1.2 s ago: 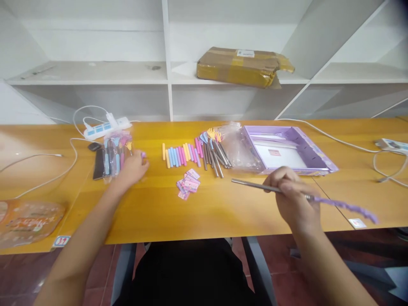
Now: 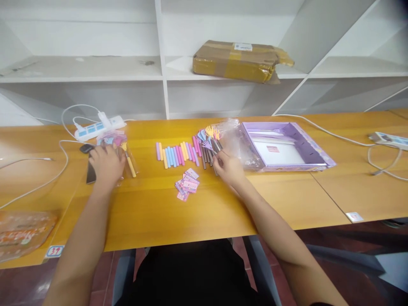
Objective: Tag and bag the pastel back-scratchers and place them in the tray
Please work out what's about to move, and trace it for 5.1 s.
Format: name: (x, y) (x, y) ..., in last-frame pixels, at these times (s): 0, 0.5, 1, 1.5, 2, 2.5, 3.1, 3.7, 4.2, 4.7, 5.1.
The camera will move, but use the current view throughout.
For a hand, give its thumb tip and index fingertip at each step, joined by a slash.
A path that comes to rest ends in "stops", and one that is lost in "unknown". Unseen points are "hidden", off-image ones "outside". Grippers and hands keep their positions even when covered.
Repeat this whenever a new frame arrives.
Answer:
blue back-scratcher: hidden (101, 153) (96, 146) (167, 201) (160, 203) (151, 197) (173, 193) (173, 188) (174, 187) (176, 184) (197, 194)
blue handle grip: hidden hidden hidden hidden (139, 220) (137, 212) hidden hidden hidden hidden (185, 193)
clear plastic sleeve: hidden (102, 150) (95, 142) (169, 199) (162, 201) (157, 190) (215, 165) (240, 147) (236, 146) (232, 144) (235, 143)
left hand: (124, 155)/(110, 148) (109, 155)/(99, 152) (107, 152)/(102, 146) (189, 201)/(189, 182) (187, 197)/(191, 186) (174, 182)/(171, 177) (184, 197)/(187, 197) (180, 190)/(184, 198) (179, 188)/(176, 199) (180, 187)/(184, 184) (182, 196)/(183, 198)
right hand: (215, 158)/(216, 163) (213, 161)/(217, 168) (212, 161)/(215, 165) (189, 186)/(188, 176) (197, 180)/(195, 183) (195, 175)/(194, 177) (232, 154)/(224, 158) (239, 130)/(245, 124) (223, 135)/(221, 127) (227, 135)/(223, 131) (185, 193)/(190, 205)

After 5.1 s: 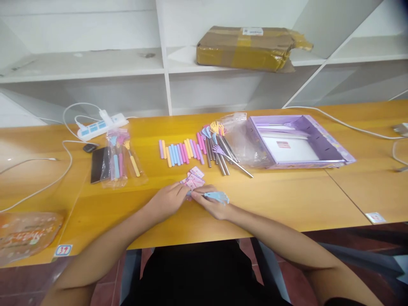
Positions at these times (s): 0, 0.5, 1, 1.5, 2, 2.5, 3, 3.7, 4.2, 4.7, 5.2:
blue back-scratcher: (203, 195) (207, 195) (283, 154) (215, 142) (212, 149) (210, 146) stops
blue handle grip: (189, 193) (190, 193) (149, 149) (157, 151) stops
blue back-scratcher: (115, 157) (115, 157) (115, 157) (115, 157) (115, 157) (111, 149) (121, 149) (167, 210) (165, 209) (160, 206) (195, 180)
blue handle grip: (117, 167) (117, 167) (117, 167) (117, 167) hidden hidden hidden (149, 223) (146, 223) (146, 218) (189, 189)
clear plastic sleeve: (115, 156) (115, 156) (115, 156) (115, 156) (115, 156) (111, 147) (122, 147) (165, 211) (164, 209) (161, 208) (211, 156)
left hand: (187, 196)/(188, 198) (185, 194)/(183, 197) (149, 154)/(149, 152) (157, 158)/(153, 149) (136, 152)/(133, 146) (120, 152)/(107, 146) (128, 150)/(124, 138) (195, 195)/(195, 190) (194, 193)/(195, 188) (192, 191)/(187, 180) (197, 197)/(195, 199)
right hand: (190, 194)/(195, 206) (194, 188)/(203, 202) (262, 149)/(271, 161) (210, 136)/(210, 136) (209, 143)/(210, 146) (225, 152)/(230, 159) (223, 153)/(226, 156) (195, 184)/(191, 173) (201, 177)/(201, 178) (195, 180)/(194, 178) (224, 139)/(224, 143)

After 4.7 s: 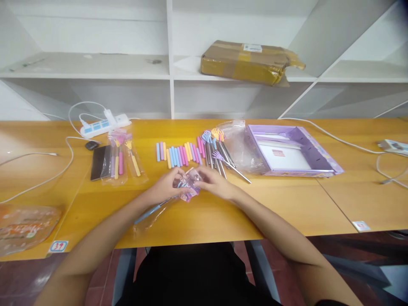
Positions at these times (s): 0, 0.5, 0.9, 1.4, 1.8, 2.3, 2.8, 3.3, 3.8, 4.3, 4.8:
blue back-scratcher: (162, 202) (196, 180) (206, 191) (202, 183) (208, 189) (212, 201) (286, 163) (209, 151) (205, 152) stops
blue handle grip: (145, 216) (188, 189) (193, 198) (192, 190) (192, 192) (190, 194) (149, 153) (155, 157) stops
clear plastic sleeve: (163, 204) (213, 157) (234, 150) (245, 146) (241, 145) (241, 145) (241, 145) hidden hidden hidden hidden
pink back-scratcher: (121, 155) (121, 155) (121, 155) (121, 155) (121, 155) (121, 155) (121, 155) (121, 155) (121, 155) (119, 153) (116, 147)
pink handle grip: (121, 164) (121, 164) (121, 164) (121, 164) (121, 164) (121, 164) (121, 164) (121, 164) (121, 164) (120, 169) (133, 190)
clear plastic sleeve: (121, 154) (121, 154) (121, 154) (121, 154) (121, 154) (121, 154) (121, 154) (121, 154) (121, 154) (119, 152) (117, 145)
left hand: (192, 190)/(187, 181) (197, 197)/(194, 200) (198, 205)/(195, 210) (195, 194)/(193, 202) (197, 196)/(194, 198) (193, 197)/(186, 196) (146, 157)/(143, 149) (150, 158)/(150, 152) (125, 154)/(109, 151) (123, 154)/(112, 143) (122, 148)/(107, 135)
right hand: (195, 181)/(194, 179) (225, 143)/(225, 147) unknown

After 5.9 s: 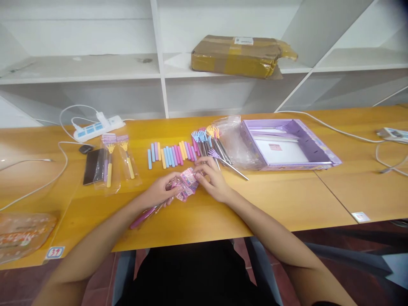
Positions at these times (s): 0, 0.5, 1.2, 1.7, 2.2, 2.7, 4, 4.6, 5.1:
pink back-scratcher: (157, 205) (155, 197) (184, 189) (172, 192) (164, 187) (168, 183) (196, 206) (272, 190) (231, 150)
pink handle grip: (142, 219) (156, 208) (170, 196) (159, 201) (148, 205) hidden (181, 196) (126, 149) (148, 154)
clear plastic sleeve: (157, 204) (164, 192) (198, 182) (260, 137) (242, 146) (239, 143) (233, 143) (233, 143) hidden
pink paper tag: (189, 176) (196, 174) (202, 187) stops
left hand: (185, 188)/(186, 180) (181, 193)/(179, 193) (183, 203)/(187, 196) (181, 199)/(184, 200) (177, 181)/(179, 182) (178, 183)/(179, 187) (176, 182)/(168, 196) (131, 155)/(129, 153) (148, 161)/(147, 153)
right hand: (197, 175)/(194, 175) (199, 169)/(196, 172) (216, 161)/(211, 167) (233, 141)/(231, 141) (235, 138)/(248, 135) (240, 131)/(242, 128) (183, 200)/(194, 209) (252, 181)/(259, 196) (216, 136)/(217, 135)

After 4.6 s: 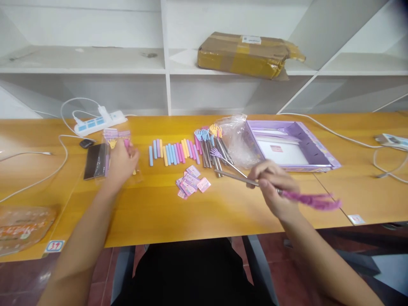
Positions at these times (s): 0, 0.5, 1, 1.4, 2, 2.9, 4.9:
pink back-scratcher: (277, 190) (233, 150) (224, 151) (221, 147) (223, 143) stops
pink handle grip: (127, 145) (149, 151) stops
yellow back-scratcher: (124, 158) (124, 158) (124, 158) (119, 160) (174, 186) (166, 198) (187, 176)
yellow handle grip: (131, 167) (131, 167) (131, 167) (126, 174) (153, 203) (146, 215) (177, 185)
clear plastic sleeve: (123, 158) (123, 158) (123, 158) (119, 159) (177, 185) (166, 198) (241, 141)
left hand: (133, 152)/(131, 150) (149, 159)/(149, 150) (131, 155)/(124, 150) (130, 158)/(119, 150) (169, 196)/(176, 187) (185, 189)/(191, 179) (181, 189)/(186, 189)
right hand: (256, 181)/(262, 196) (219, 135)/(220, 135) (215, 140)/(218, 136) (221, 149)/(220, 150) (194, 176)/(194, 171) (196, 177)/(196, 179) (240, 119)/(242, 117)

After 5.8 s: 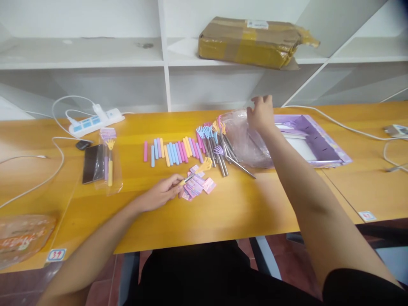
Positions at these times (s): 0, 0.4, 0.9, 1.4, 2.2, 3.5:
yellow back-scratcher: (192, 176) (208, 201) (210, 202) (290, 156) (219, 145) (223, 144)
yellow handle grip: (181, 184) (191, 196) (187, 195) (128, 143) (146, 155) (144, 156)
yellow back-scratcher in clear sleeve: (110, 162) (110, 162) (110, 162) (110, 162) (110, 162) (162, 214)
left hand: (184, 186)/(186, 189) (189, 197)/(188, 196) (190, 199)/(180, 193) (130, 149)/(127, 141) (142, 158)/(145, 152) (193, 196)/(195, 185)
right hand: (249, 108)/(252, 100) (192, 201)/(198, 207) (192, 194)/(200, 208) (254, 148)/(257, 164) (203, 144)/(206, 141) (194, 184)/(193, 167)

